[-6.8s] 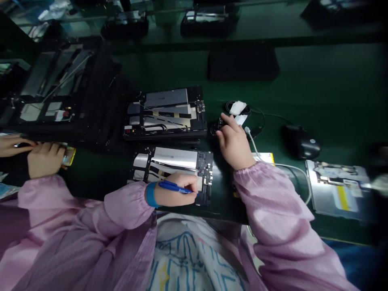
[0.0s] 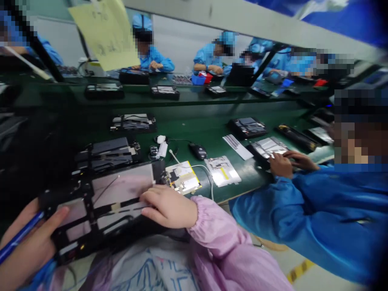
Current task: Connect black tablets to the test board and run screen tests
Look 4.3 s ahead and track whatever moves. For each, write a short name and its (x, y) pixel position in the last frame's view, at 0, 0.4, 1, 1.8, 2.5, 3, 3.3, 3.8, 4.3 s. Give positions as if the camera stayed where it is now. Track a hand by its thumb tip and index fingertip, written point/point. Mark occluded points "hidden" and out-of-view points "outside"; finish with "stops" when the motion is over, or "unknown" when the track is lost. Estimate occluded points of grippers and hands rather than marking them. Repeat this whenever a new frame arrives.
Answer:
black tablet: (106, 209) (120, 199) (121, 203) (115, 217) (123, 223) (127, 219) (127, 214) (133, 223) (141, 220)
blue pen: hidden outside outside (25, 260) (46, 241) (86, 215) (156, 236) (170, 202) (169, 190)
right hand: (139, 216)/(139, 205) (139, 212)/(135, 207) (144, 201)/(138, 199) (153, 196)/(147, 198) (168, 193)/(164, 188) (172, 195)/(171, 191) (173, 192)/(174, 191) (184, 192)/(182, 190) (180, 193)/(179, 188)

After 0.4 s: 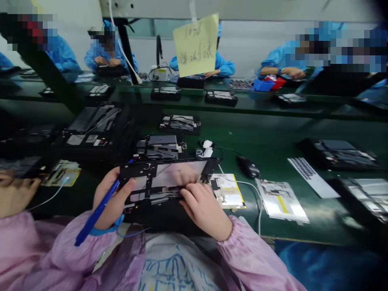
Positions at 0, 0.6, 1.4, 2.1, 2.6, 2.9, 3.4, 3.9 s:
black tablet: (167, 183) (169, 187) (163, 196) (163, 204) (166, 202) (167, 198) (173, 208) (179, 208)
blue pen: (100, 209) (98, 210) (111, 200) (119, 193) (142, 185) (191, 229) (210, 204) (211, 191)
right hand: (182, 201)/(180, 194) (190, 193)/(186, 188) (201, 192)/(192, 191) (211, 194)/(205, 187) (215, 198)/(212, 193) (216, 195)/(216, 194) (230, 200)/(226, 198) (221, 199)/(220, 194)

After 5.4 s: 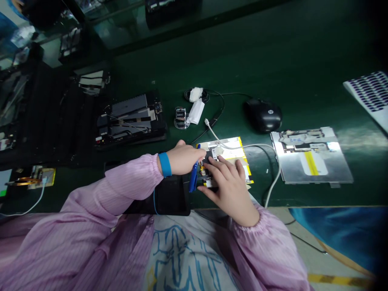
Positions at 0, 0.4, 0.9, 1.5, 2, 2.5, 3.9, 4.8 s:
blue pen: (194, 173) (194, 172) (194, 172) (194, 173) (197, 158) (186, 192) (195, 190) (192, 189)
left hand: (194, 163)/(196, 165) (193, 162)/(196, 164) (191, 163)/(197, 165) (194, 163)/(197, 165) (207, 154)/(199, 153) (197, 179)/(190, 181) (196, 176)/(195, 180) (198, 175)/(192, 179)
right hand: (199, 185)/(203, 165) (199, 185)/(204, 165) (199, 185)/(204, 165) (196, 186)/(201, 164) (205, 178)/(202, 175) (220, 180)/(218, 168) (210, 184)/(208, 173) (204, 185)/(205, 170)

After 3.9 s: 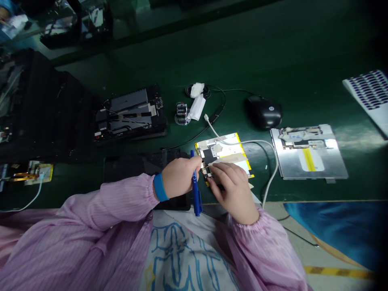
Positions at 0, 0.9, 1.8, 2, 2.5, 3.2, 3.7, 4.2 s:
black tablet: (142, 170) (142, 170) (142, 170) (142, 170) (145, 181) (143, 183) (151, 182) (154, 180)
blue pen: (195, 185) (192, 184) (159, 224) (152, 219) (99, 182) (80, 171) (80, 173) (87, 170)
yellow-edged test board: (224, 158) (223, 159) (211, 167) (211, 167) (211, 167) (205, 165) (209, 166) (201, 170)
left hand: (196, 171)/(196, 175) (199, 170)/(193, 174) (195, 224)/(173, 202) (187, 217)/(168, 202) (110, 168)/(100, 173) (94, 160)/(93, 166) (95, 159)/(97, 165) (98, 159)/(100, 165)
right hand: (210, 179)/(208, 168) (204, 180)/(205, 166) (229, 225)/(215, 225) (184, 213)/(177, 207) (255, 165)/(257, 173) (208, 158)/(212, 154) (206, 160)/(209, 153) (151, 214)/(143, 203)

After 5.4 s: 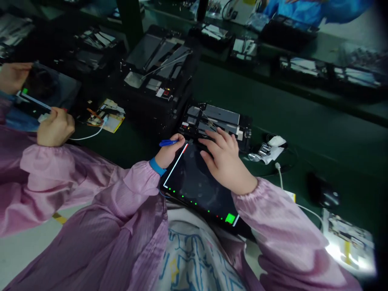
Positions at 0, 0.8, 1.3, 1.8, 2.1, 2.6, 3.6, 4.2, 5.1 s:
black tablet: (203, 184) (211, 182) (213, 182) (209, 176) (212, 177) (214, 179) (213, 185) (211, 182) (215, 183)
blue pen: (169, 143) (170, 142) (171, 139) (168, 134) (169, 134) (170, 135) stops
clear plastic sheet: hidden hidden (269, 245) (215, 211) (220, 210) (275, 200) (274, 203) hidden hidden
left hand: (186, 139)/(183, 144) (186, 140)/(182, 144) (187, 140)/(183, 142) (184, 130)/(186, 136) (187, 130)/(187, 137) (190, 132)/(185, 139) (188, 136)/(183, 143) (188, 137)/(182, 142) (189, 133)/(182, 140)

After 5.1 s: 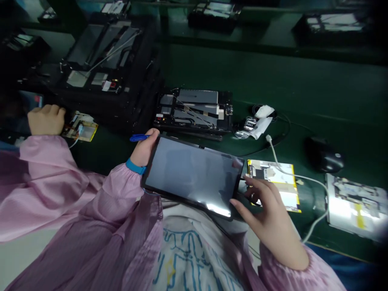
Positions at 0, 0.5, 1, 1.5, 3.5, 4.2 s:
white cable: (326, 192) (326, 192) (326, 192) (326, 192) (341, 202) (340, 203)
left hand: (158, 129)/(156, 137) (159, 125)/(156, 136) (158, 129)/(157, 137) (159, 131)/(156, 138) (167, 129)/(154, 126) (168, 128)/(155, 129)
right hand: (235, 197)/(243, 177) (229, 202)/(244, 171) (229, 201)/(242, 172) (206, 206)/(194, 196) (256, 186)/(246, 191) (254, 185)/(247, 193)

